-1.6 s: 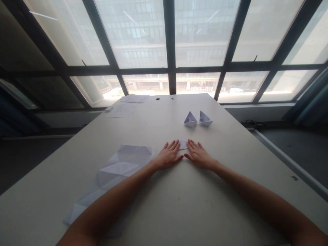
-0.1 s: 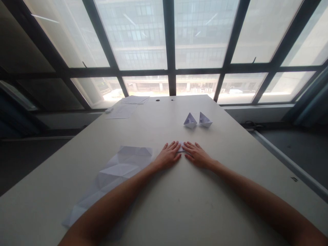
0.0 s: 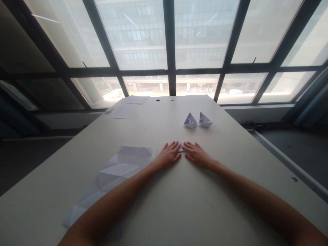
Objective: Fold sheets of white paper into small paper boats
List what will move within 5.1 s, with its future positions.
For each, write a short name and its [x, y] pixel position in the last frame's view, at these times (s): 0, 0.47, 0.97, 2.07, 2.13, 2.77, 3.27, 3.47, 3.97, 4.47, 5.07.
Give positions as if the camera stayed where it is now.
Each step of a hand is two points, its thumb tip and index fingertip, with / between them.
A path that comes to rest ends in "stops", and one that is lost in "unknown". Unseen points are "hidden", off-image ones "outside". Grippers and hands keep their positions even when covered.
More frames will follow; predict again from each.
left hand: [180, 155]/[181, 144] [181, 155]/[182, 145] [182, 154]/[181, 148] [178, 148]/[181, 146] [177, 148]/[181, 146] [179, 148]/[181, 146] [179, 149]/[181, 148] [178, 149]/[181, 148] [178, 152]/[183, 148] [182, 155]/[182, 144] [183, 156]/[182, 144]
right hand: [186, 155]/[181, 146] [186, 156]/[181, 151] [185, 156]/[181, 151] [189, 151]/[188, 137] [189, 151]/[187, 139] [190, 149]/[183, 146] [190, 150]/[184, 148] [190, 150]/[183, 148] [185, 152]/[183, 149] [186, 153]/[183, 145] [183, 155]/[181, 144]

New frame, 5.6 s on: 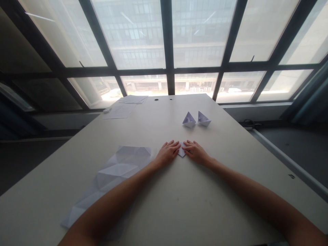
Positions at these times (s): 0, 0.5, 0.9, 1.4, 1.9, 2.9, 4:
left hand: [179, 150]/[182, 145] [180, 152]/[179, 144] [180, 154]/[180, 145] [181, 158]/[180, 147] [181, 154]/[181, 144] [180, 146]/[181, 150] [179, 144]/[181, 148]
right hand: [185, 152]/[181, 148] [185, 153]/[182, 147] [182, 155]/[182, 146] [184, 157]/[184, 148] [185, 153]/[184, 145] [186, 146]/[185, 149] [187, 145]/[186, 147]

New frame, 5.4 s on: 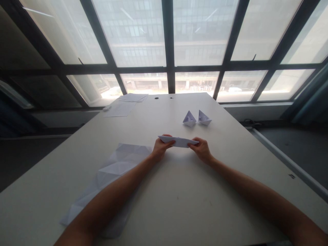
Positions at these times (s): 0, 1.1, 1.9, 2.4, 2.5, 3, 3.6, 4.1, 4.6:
white folded paper boat: [180, 142] [182, 147] [186, 152] [187, 150] [187, 149] [186, 148] [186, 148] [185, 148] [183, 148]
left hand: [175, 142]/[171, 138] [183, 149]/[183, 149] [185, 148]/[182, 153] [186, 149]/[181, 157] [186, 150]/[181, 158] [185, 149]/[182, 155] [186, 150]/[184, 149] [184, 150]/[182, 146] [179, 146]/[175, 137]
right hand: [188, 144]/[190, 144] [183, 149]/[186, 155] [185, 146]/[187, 154] [187, 143]/[191, 151] [188, 142]/[193, 150] [188, 141]/[190, 150] [187, 142]/[188, 152] [186, 144]/[187, 150] [187, 145]/[187, 143]

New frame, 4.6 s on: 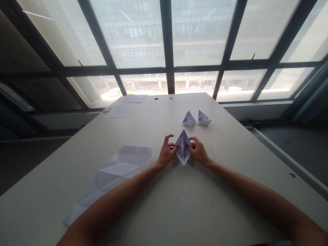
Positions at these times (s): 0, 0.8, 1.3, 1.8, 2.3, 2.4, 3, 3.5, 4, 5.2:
white folded paper boat: [183, 148] [184, 148] [183, 148] [182, 150] [183, 150] [183, 150] [182, 146] [181, 145] [198, 135] [217, 119]
left hand: [179, 146]/[175, 137] [179, 148]/[178, 139] [176, 148]/[175, 138] [179, 149]/[178, 143] [179, 150]/[180, 143] [178, 150]/[180, 143] [179, 147]/[179, 144] [179, 146]/[179, 144] [178, 142]/[177, 137] [178, 145]/[178, 141]
right hand: [187, 145]/[188, 143] [187, 148]/[182, 145] [188, 147]/[184, 146] [186, 149]/[182, 147] [187, 150]/[182, 148] [187, 149]/[182, 147] [189, 148]/[184, 146] [183, 144]/[186, 150] [200, 133]/[202, 137] [220, 112]/[222, 114]

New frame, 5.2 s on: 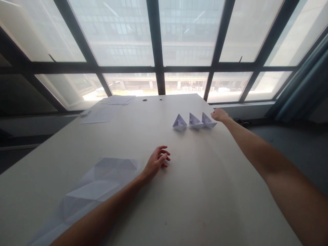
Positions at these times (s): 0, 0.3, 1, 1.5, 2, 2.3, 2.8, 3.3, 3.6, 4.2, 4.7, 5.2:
creased white paper sheet: [91, 195] [91, 195] [136, 182] [162, 178] [169, 167] [169, 165] [170, 165] [171, 164] [170, 161] [167, 160] [172, 150] [172, 154]
left hand: [167, 154]/[167, 148] [169, 154]/[170, 151] [211, 219]/[204, 216] [163, 170]/[170, 160] [168, 168]/[163, 152] [165, 171]/[163, 151] [165, 170]/[164, 153] [161, 161]/[163, 158] [160, 158]/[160, 157] [154, 151]/[151, 148] [157, 155]/[146, 137] [157, 156]/[158, 153]
right hand: [211, 115]/[213, 116] [221, 114]/[219, 116] [165, 176]/[157, 175] [184, 157]/[178, 158] [175, 172]/[173, 152] [175, 169]/[173, 150] [178, 161]/[175, 153] [179, 156]/[177, 157] [180, 154]/[179, 155] [179, 153]/[181, 154] [185, 145]/[187, 147] [184, 149]/[186, 136]

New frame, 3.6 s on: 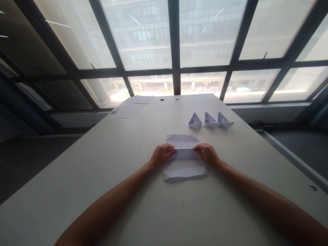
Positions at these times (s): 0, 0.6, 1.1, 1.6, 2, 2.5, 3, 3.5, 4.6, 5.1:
creased white paper sheet: [184, 156] [182, 155] [187, 146] [186, 150] [187, 151] [183, 155] [181, 157] [182, 157] stops
left hand: [176, 151]/[176, 150] [171, 144]/[168, 141] [174, 147]/[164, 132] [172, 150]/[174, 147] [180, 158]/[181, 147] [182, 161]/[182, 149] [180, 156]/[181, 147] unknown
right hand: [194, 149]/[193, 151] [194, 149]/[195, 149] [200, 141]/[201, 144] [198, 145]/[201, 133] [197, 147]/[201, 133] [186, 161]/[183, 149] [184, 169]/[179, 151] [181, 170]/[182, 148] [188, 155]/[190, 144] [185, 161]/[184, 147]

